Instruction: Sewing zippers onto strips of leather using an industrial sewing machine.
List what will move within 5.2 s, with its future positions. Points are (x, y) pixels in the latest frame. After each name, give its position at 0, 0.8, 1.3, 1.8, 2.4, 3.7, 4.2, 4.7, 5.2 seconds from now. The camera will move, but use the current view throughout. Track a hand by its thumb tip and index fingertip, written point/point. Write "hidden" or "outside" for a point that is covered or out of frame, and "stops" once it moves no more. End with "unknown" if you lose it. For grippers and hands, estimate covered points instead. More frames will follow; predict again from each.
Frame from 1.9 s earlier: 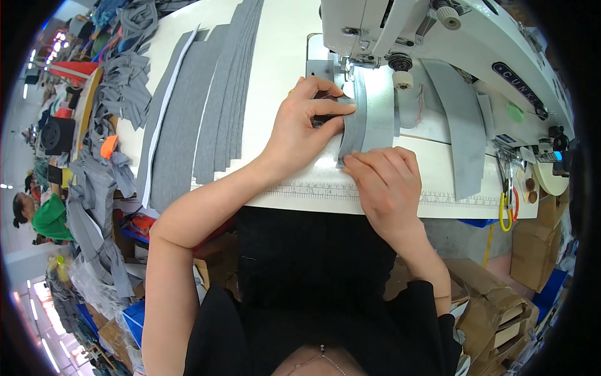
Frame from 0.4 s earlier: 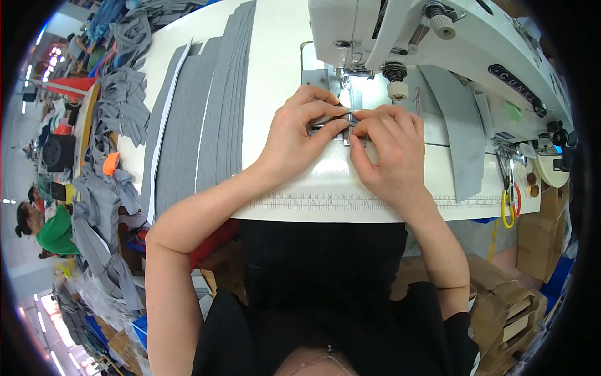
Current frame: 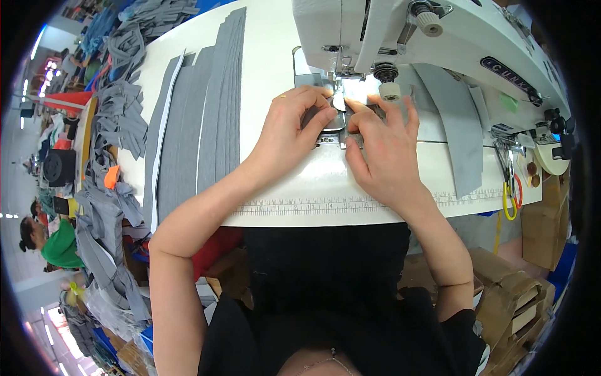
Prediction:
gray sewn zipper panel: (355, 88) (321, 42) (305, 24) (292, 38) stops
light gray leather strip: (460, 127) (460, 127) (461, 121) (407, 163) (378, 211) (381, 189) (378, 192) (266, 240) (296, 270)
gray zipper: hidden hidden hidden hidden hidden (155, 124) (128, 131) (188, 157) (249, 185)
left hand: (332, 112)/(325, 112) (317, 78)/(329, 67) (280, 63)/(300, 47) (352, 138)/(357, 155) (389, 180)/(402, 153) (151, 116)/(142, 121) (122, 121)/(129, 131) (266, 167)/(268, 175) (228, 145)/(256, 147)
right hand: (353, 140)/(356, 126) (472, 143)/(473, 127) (477, 141)/(479, 140) (429, 198)/(435, 194) (436, 151)/(430, 132) (396, 125)/(399, 118) (394, 126)/(398, 118) (287, 222)/(282, 215) (316, 260)/(316, 255)

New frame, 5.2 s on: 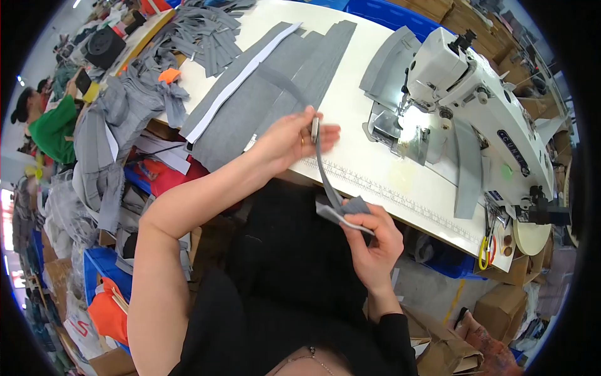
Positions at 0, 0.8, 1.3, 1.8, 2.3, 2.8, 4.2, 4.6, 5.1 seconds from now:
light gray leather strip: (340, 214) (386, 235) (410, 262) (423, 276) (452, 320) (429, 255) (408, 180) (405, 187) (416, 167)
gray zipper: (316, 141) (383, 194) (395, 223) (416, 225) (429, 238) (414, 213) (393, 170) (390, 190) (399, 168)
left hand: (311, 106)/(323, 122) (380, 184)/(378, 185) (395, 211)/(390, 206) (419, 191)/(420, 175) (443, 177)/(447, 160) (424, 173)/(427, 167) (395, 173)/(403, 141) (395, 168)/(400, 144) (234, 75)/(223, 70)
right hand: (344, 223)/(349, 216) (408, 225)/(414, 222) (428, 221)/(433, 212) (451, 189)/(455, 181) (471, 178)/(484, 164) (450, 179)/(462, 169) (408, 129)/(412, 124) (408, 123)/(418, 125) (435, 145)/(444, 130)

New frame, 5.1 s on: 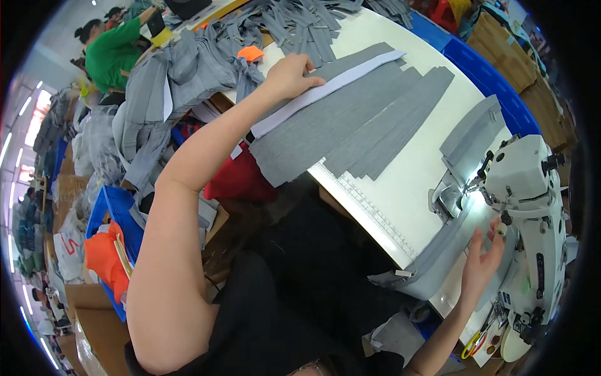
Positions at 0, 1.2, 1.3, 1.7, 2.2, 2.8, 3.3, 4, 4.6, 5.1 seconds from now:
gray fabric strip: (315, 75) (397, 247) (402, 252) (428, 265) (426, 275) (431, 267) (425, 245) (428, 244) (429, 242) (433, 244)
left hand: (320, 79)/(309, 68) (443, 181)/(444, 194) (443, 217)/(443, 221) (445, 230)/(437, 226) (445, 247)/(443, 247) (451, 242)/(450, 240) (452, 191)/(457, 179) (440, 208)/(450, 197) (437, 212)/(453, 201) (437, 215)/(455, 198)
right hand: (480, 231)/(494, 220) (391, 304)/(408, 286) (413, 279)/(431, 269) (431, 265)/(447, 262) (440, 258)/(448, 257) (441, 252)/(440, 255) (441, 232)/(441, 229) (444, 222)/(451, 229) (447, 220)/(454, 224) (455, 217)/(456, 228)

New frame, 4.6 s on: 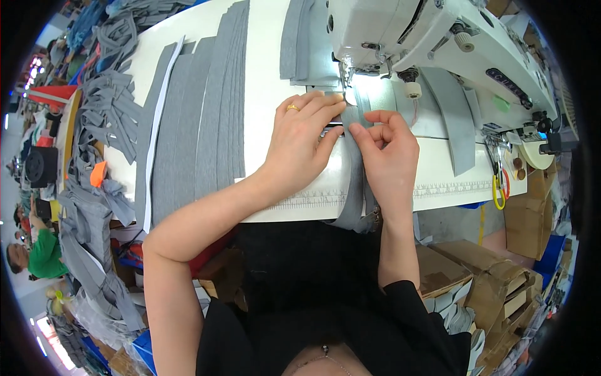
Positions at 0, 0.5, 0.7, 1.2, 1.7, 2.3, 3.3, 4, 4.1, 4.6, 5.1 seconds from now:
light gray leather strip: (382, 102) (382, 102) (382, 102) (392, 171) (393, 177) stops
gray zipper: (370, 193) (370, 193) (370, 193) (369, 166) stops
gray fabric strip: (355, 169) (361, 167) (357, 163) (352, 157) stops
right hand: (356, 127)/(368, 124) (363, 116)/(375, 124) (364, 118)/(374, 122) (369, 115)/(360, 102) (372, 113)/(357, 94) (372, 114)/(358, 94) (367, 115)/(361, 103) stops

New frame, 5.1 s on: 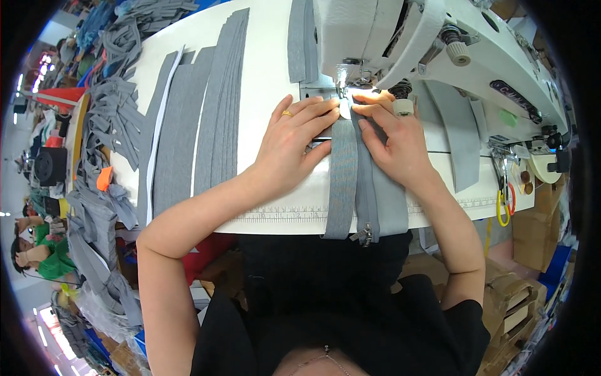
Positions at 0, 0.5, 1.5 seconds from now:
light gray leather strip: (391, 190) (390, 190) (383, 172)
left hand: (327, 147)/(334, 115) (320, 144)/(334, 115) (343, 185)/(327, 174)
right hand: (364, 125)/(358, 113) (364, 125)/(360, 112) (351, 244)/(367, 237)

